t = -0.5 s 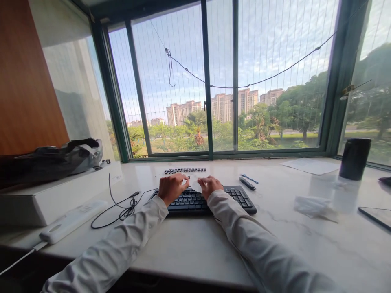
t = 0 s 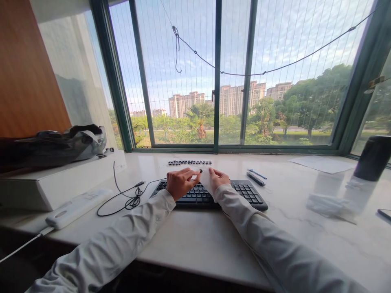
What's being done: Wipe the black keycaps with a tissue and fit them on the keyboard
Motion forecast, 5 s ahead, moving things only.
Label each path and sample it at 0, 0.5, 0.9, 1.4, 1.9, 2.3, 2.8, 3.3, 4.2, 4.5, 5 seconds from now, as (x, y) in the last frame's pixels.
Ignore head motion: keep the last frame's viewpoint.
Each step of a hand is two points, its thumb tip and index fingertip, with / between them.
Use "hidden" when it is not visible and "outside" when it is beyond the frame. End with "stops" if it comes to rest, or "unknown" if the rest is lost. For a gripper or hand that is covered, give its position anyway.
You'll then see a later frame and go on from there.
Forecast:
white tissue: (205, 179) (205, 186) (203, 187) (207, 191) stops
right hand: (208, 168)/(208, 170) (202, 170)/(200, 170) (199, 175)/(198, 171) (200, 177)/(199, 176) (200, 176)/(199, 174) (200, 176)/(200, 172) (200, 176)/(200, 174) (201, 174)/(202, 174) (202, 173)/(202, 172) stops

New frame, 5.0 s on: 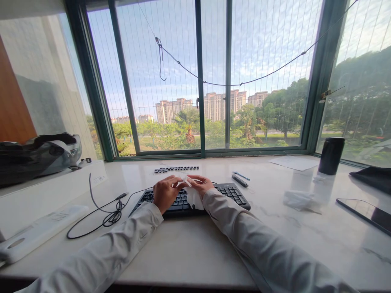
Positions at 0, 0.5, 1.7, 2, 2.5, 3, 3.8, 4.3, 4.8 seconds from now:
right hand: (188, 180)/(187, 177) (188, 179)/(189, 178) (187, 182)/(187, 179) (186, 184)/(189, 181) (188, 182)/(187, 182) (189, 180)/(187, 184) (189, 180)/(185, 186) (186, 181)/(183, 188) unknown

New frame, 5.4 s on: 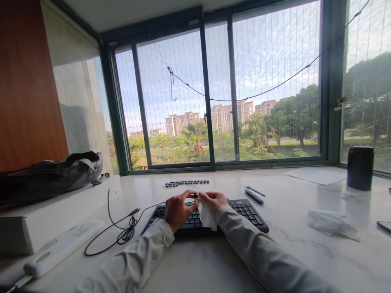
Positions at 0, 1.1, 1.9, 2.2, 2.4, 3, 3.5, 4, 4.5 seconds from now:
white tissue: (206, 214) hidden (207, 212) (204, 214) (206, 214) (210, 211) (208, 213) (203, 207) (204, 213)
black keycap: (196, 196) (197, 194) hidden hidden hidden (197, 193) (197, 194) (197, 200) (179, 205)
left hand: (197, 199)/(197, 193) (199, 198)/(200, 191) (198, 198)/(200, 195) (198, 200)/(198, 197) (197, 200)/(199, 198) (197, 195)/(197, 191) (199, 197)/(195, 193) (197, 203)/(199, 199) (180, 204)/(182, 201)

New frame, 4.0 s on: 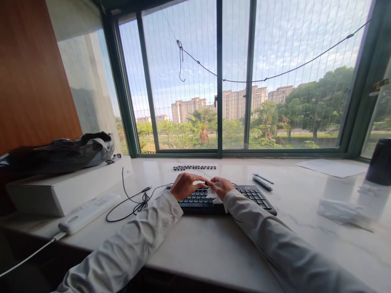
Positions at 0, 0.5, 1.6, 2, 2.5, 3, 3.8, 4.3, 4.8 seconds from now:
white tissue: (211, 190) (211, 195) (210, 197) stops
black keycap: (206, 183) (188, 186) (185, 193) (184, 193) hidden hidden hidden hidden hidden
left hand: (206, 186)/(208, 182) (190, 185)/(191, 183) (184, 195)/(186, 191) (185, 195)/(186, 191) (181, 196)/(186, 195) (178, 195)/(186, 195) (186, 194)/(186, 193) stops
right hand: (207, 183)/(208, 187) (206, 187)/(206, 188) (205, 190)/(205, 191) stops

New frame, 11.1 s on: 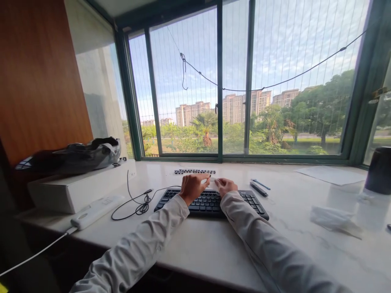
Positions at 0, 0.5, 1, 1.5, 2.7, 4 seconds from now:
white tissue: (218, 185) (214, 193) (212, 194) (213, 195) (213, 193) (210, 192)
right hand: (215, 181)/(215, 182) (214, 176)/(209, 183) (208, 179)/(208, 179) (208, 181)/(209, 180) (209, 180)/(211, 181) (208, 179)/(206, 179)

